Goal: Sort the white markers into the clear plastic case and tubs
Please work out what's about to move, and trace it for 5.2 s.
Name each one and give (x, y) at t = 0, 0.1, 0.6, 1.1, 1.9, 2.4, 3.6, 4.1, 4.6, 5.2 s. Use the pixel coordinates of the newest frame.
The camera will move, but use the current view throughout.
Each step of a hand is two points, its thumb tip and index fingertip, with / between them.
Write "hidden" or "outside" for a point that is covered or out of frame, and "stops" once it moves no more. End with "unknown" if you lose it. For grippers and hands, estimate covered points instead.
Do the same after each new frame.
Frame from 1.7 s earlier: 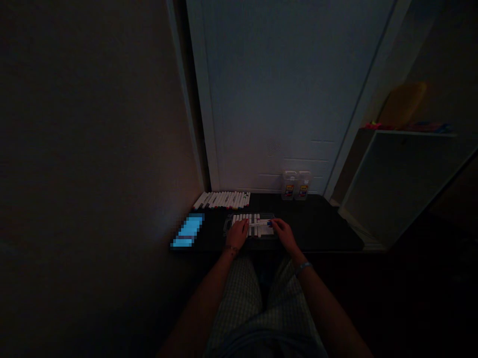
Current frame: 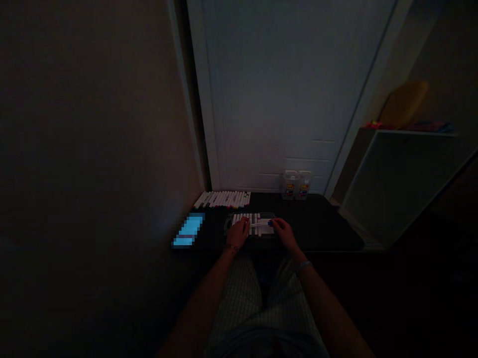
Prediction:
white marker with blue cap: (261, 223) (261, 223) (260, 223) (261, 223) (272, 215) (272, 225) (263, 223) stops
left hand: (249, 223)/(249, 222) (249, 223)/(249, 222) (249, 223)/(249, 222) (250, 224)/(251, 224) (253, 225)/(251, 216) (258, 230)/(259, 222) (253, 229)/(255, 225) stops

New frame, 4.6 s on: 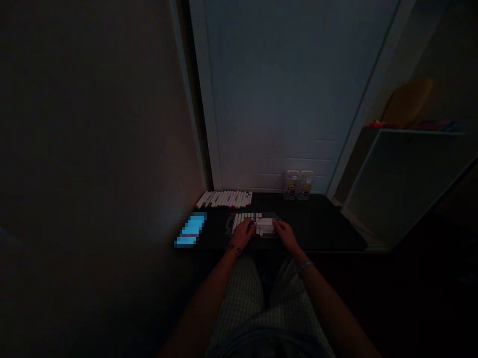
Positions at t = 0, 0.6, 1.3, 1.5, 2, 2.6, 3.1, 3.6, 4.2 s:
right hand: (276, 222)/(272, 227) (274, 223)/(271, 225) (272, 224)/(270, 228) (273, 224)/(270, 227) (271, 225)/(270, 227) (268, 228)/(267, 226) stops

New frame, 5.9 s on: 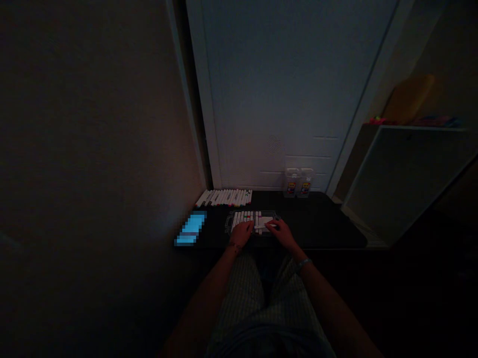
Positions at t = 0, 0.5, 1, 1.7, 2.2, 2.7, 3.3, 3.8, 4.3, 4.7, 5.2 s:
right hand: (269, 226)/(267, 225) (269, 226)/(267, 224) (269, 225)/(267, 224) (269, 226)/(267, 224) (269, 226)/(267, 225) (269, 226)/(267, 224) (269, 225)/(267, 223) (269, 225)/(267, 224) (270, 224)/(268, 223) (271, 223)/(268, 222) (276, 219)/(271, 220)

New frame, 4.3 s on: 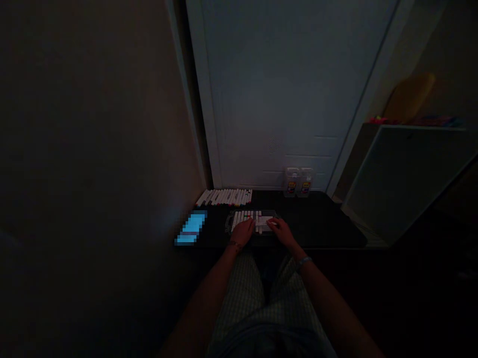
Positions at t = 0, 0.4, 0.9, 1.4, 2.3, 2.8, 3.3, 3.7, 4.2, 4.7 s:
left hand: (255, 223)/(255, 225) (254, 223)/(254, 223) (253, 222)/(253, 221) (253, 222)/(254, 220) (254, 222)/(253, 219) (259, 226)/(255, 220) (249, 237)/(248, 217) (250, 237)/(249, 221) (250, 236)/(250, 218) (250, 237)/(251, 222)
right hand: (270, 223)/(268, 222) (271, 223)/(268, 221) (276, 218)/(271, 219) (278, 218)/(273, 216) (278, 218)/(274, 218) (280, 217)/(276, 217) stops

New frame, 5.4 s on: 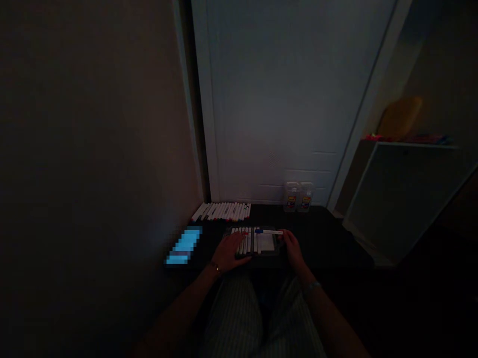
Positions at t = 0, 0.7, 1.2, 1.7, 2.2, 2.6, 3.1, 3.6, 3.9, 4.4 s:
white marker with blue cap: (269, 232) (270, 235) (263, 238) (266, 240) stops
left hand: (250, 260)/(250, 237) (261, 247)/(257, 234) (249, 240)/(251, 240) (258, 246)/(257, 247) (258, 247)/(256, 245) (257, 247)/(256, 246) (257, 245)/(255, 242) (252, 244)/(254, 245) stops
right hand: (286, 234)/(281, 234) (286, 235)/(282, 234) (279, 239)/(274, 237) (279, 238)/(274, 236) (279, 239)/(275, 237) (279, 239)/(274, 238) (279, 238)/(274, 237) (277, 241)/(273, 239) (276, 241)/(272, 240) (277, 240)/(274, 245)

